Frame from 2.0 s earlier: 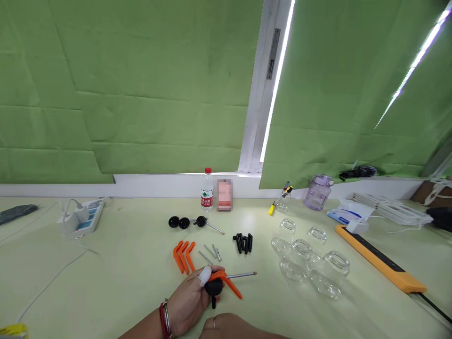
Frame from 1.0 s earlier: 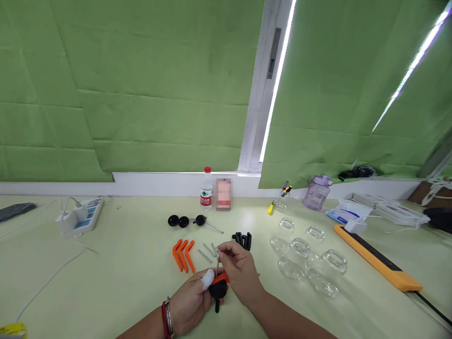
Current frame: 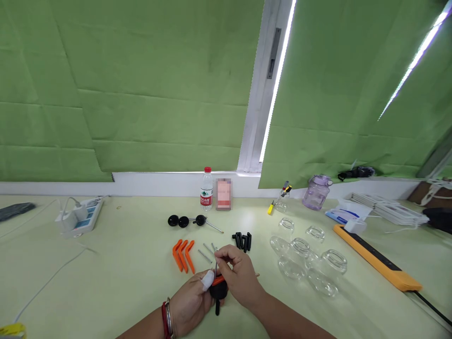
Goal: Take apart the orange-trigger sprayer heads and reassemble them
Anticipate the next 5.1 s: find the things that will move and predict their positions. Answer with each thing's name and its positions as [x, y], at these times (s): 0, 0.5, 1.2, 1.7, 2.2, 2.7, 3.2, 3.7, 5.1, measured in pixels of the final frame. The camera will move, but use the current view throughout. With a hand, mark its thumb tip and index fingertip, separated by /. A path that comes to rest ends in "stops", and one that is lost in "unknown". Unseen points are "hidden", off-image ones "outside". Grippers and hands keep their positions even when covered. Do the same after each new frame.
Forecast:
black sprayer head with orange trigger: [219, 288] [218, 289] [221, 290] [222, 288] [222, 288] [218, 289] [218, 289] [218, 291] [206, 269]
left hand: [217, 268]/[226, 283] [218, 269]/[226, 280] [226, 291]/[233, 281] [227, 289]/[233, 283] [226, 292]/[231, 288] [226, 289]/[229, 290] [226, 292]/[233, 280] [227, 294]/[228, 289] [212, 277]/[215, 263]
right hand: [219, 258]/[215, 258] [219, 260]/[215, 260] [219, 262]/[214, 262] [217, 262]/[213, 262] [219, 267]/[214, 264] [218, 273]/[211, 274] [219, 277]/[209, 281] [216, 278]/[210, 287] [255, 242]/[250, 235]

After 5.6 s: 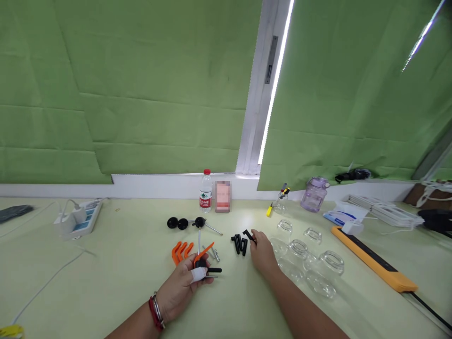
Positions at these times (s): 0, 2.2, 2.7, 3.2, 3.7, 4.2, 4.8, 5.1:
black sprayer head with orange trigger: [201, 265] hidden hidden [195, 268] [195, 268] [195, 267] [202, 257] [206, 254]
black plastic tube sleeve: [249, 235] [218, 274] [219, 275] [218, 275] [219, 275] [215, 276] stops
right hand: [254, 241]/[249, 232] [223, 277]/[214, 272] [223, 278]/[214, 275] [224, 278]/[215, 277] [223, 278]/[215, 278] [220, 280]/[208, 271] [212, 285]/[205, 284] [212, 281]/[207, 282]

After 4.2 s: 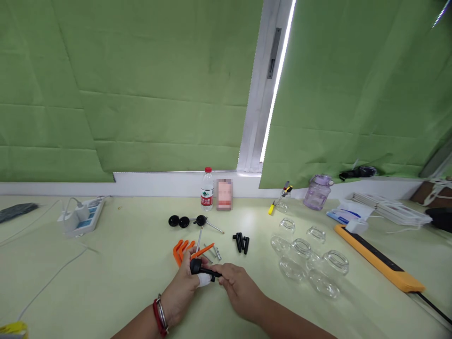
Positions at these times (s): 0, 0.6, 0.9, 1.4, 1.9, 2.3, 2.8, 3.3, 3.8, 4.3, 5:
black sprayer head with orange trigger: [196, 266] [203, 256] [207, 252] [203, 255] [203, 257] [203, 256] [204, 257] stops
black plastic tube sleeve: [216, 275] [213, 277] [214, 277] [220, 287] [221, 281] [221, 281] [221, 283] [221, 284] [222, 287] stops
left hand: [208, 275]/[201, 247] [215, 279]/[202, 242] [217, 287]/[205, 241] [202, 270]/[219, 251] [197, 271]/[216, 264] [201, 271]/[217, 264] [199, 275]/[216, 268] [201, 273]/[216, 271] [205, 273]/[220, 265] [209, 272]/[208, 246] [223, 298]/[216, 246]
right hand: [222, 278]/[209, 269] [214, 283]/[206, 282] [213, 279]/[208, 280] [217, 280]/[208, 283] [219, 278]/[209, 280] [219, 279]/[213, 285] [218, 279]/[211, 282] [217, 280]/[211, 285] [218, 283]/[217, 289] [220, 279]/[213, 288] [220, 278]/[213, 287]

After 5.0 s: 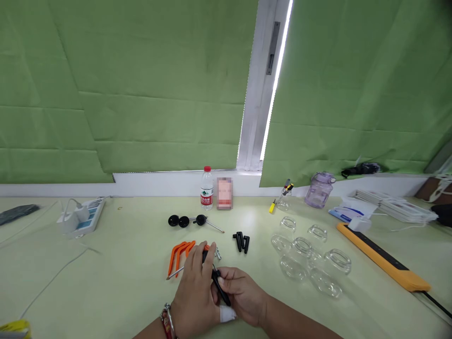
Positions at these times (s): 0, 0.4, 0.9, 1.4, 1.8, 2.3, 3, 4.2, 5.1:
black sprayer head with orange trigger: [206, 255] [206, 257] [207, 260] [211, 282] [208, 290] [208, 289] [209, 290] [210, 292] [209, 294]
black plastic tube sleeve: [222, 290] [222, 290] [221, 294] [219, 301] hidden hidden hidden hidden hidden
small metal fitting: hidden hidden hidden [227, 260] [223, 260] [221, 262] [216, 267] [216, 270] [218, 272]
left hand: [223, 299]/[215, 246] [220, 293]/[217, 247] [221, 299]/[218, 250] [225, 313]/[218, 256] [212, 269]/[218, 268] [210, 265]/[217, 269] [213, 266]/[219, 272] [217, 271]/[221, 272] [217, 271]/[218, 277]
right hand: [219, 279]/[212, 288] [217, 278]/[211, 287] [216, 283]/[209, 286] [230, 259]/[223, 259] [227, 261]/[225, 268] [231, 264]/[228, 268] [217, 269]/[216, 269] [213, 289]/[212, 278] [215, 295]/[215, 277]

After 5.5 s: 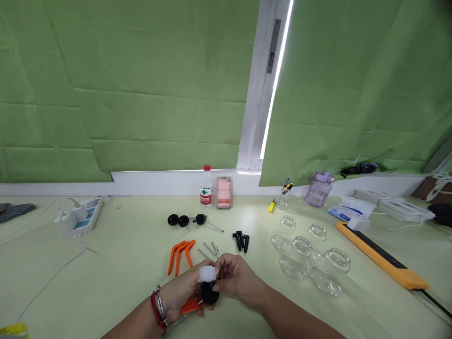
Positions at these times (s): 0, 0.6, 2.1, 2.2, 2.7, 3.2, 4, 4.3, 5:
black sprayer head with orange trigger: [210, 293] [209, 292] [209, 292] [210, 293] [209, 292] [209, 292] [209, 292] [209, 292] [211, 279]
left hand: [217, 269]/[220, 274] [216, 269]/[219, 276] [216, 268]/[219, 276] [216, 270]/[218, 276] [214, 268]/[218, 276] [214, 267]/[218, 276] [214, 265]/[217, 278] [214, 264]/[220, 277] [217, 262]/[223, 263]
right hand: [214, 295]/[216, 274] [214, 294]/[220, 277] [213, 292]/[218, 277] [213, 293]/[217, 277] [213, 293]/[216, 277] [213, 291]/[217, 277] [211, 290]/[216, 277] [212, 292]/[215, 277] [224, 255]/[223, 264]

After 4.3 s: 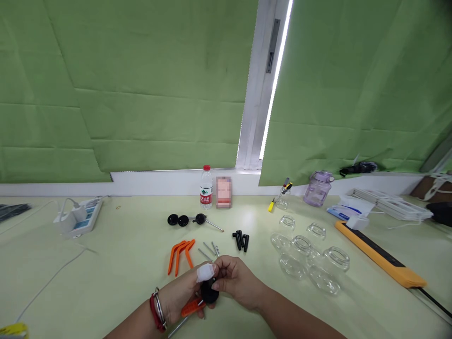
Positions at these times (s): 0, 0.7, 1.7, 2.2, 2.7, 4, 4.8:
black sprayer head with orange trigger: [209, 291] [211, 278] [197, 267] [145, 246] [140, 250] [126, 256] [126, 256]
black plastic tube sleeve: hidden [223, 271] [219, 280] [157, 261] [151, 265] hidden [146, 264]
black sprayer head with metal rod: [200, 218] [200, 218] [200, 218] [200, 218] [200, 218] [161, 241] [190, 256]
orange trigger lever: [188, 252] [188, 252] [188, 252] [188, 252] [188, 252] [182, 256] [237, 251]
left hand: [214, 264]/[220, 276] [217, 261]/[223, 263] [208, 265]/[208, 247] [145, 245]/[148, 241] [139, 252]/[144, 245] [172, 237]/[171, 235] [202, 261]/[202, 249]
right hand: [213, 291]/[215, 276] [224, 255]/[223, 263] [217, 289]/[215, 294] [230, 259]/[224, 253] [232, 256]/[227, 251] [193, 252]/[193, 250] [241, 254]/[239, 262]

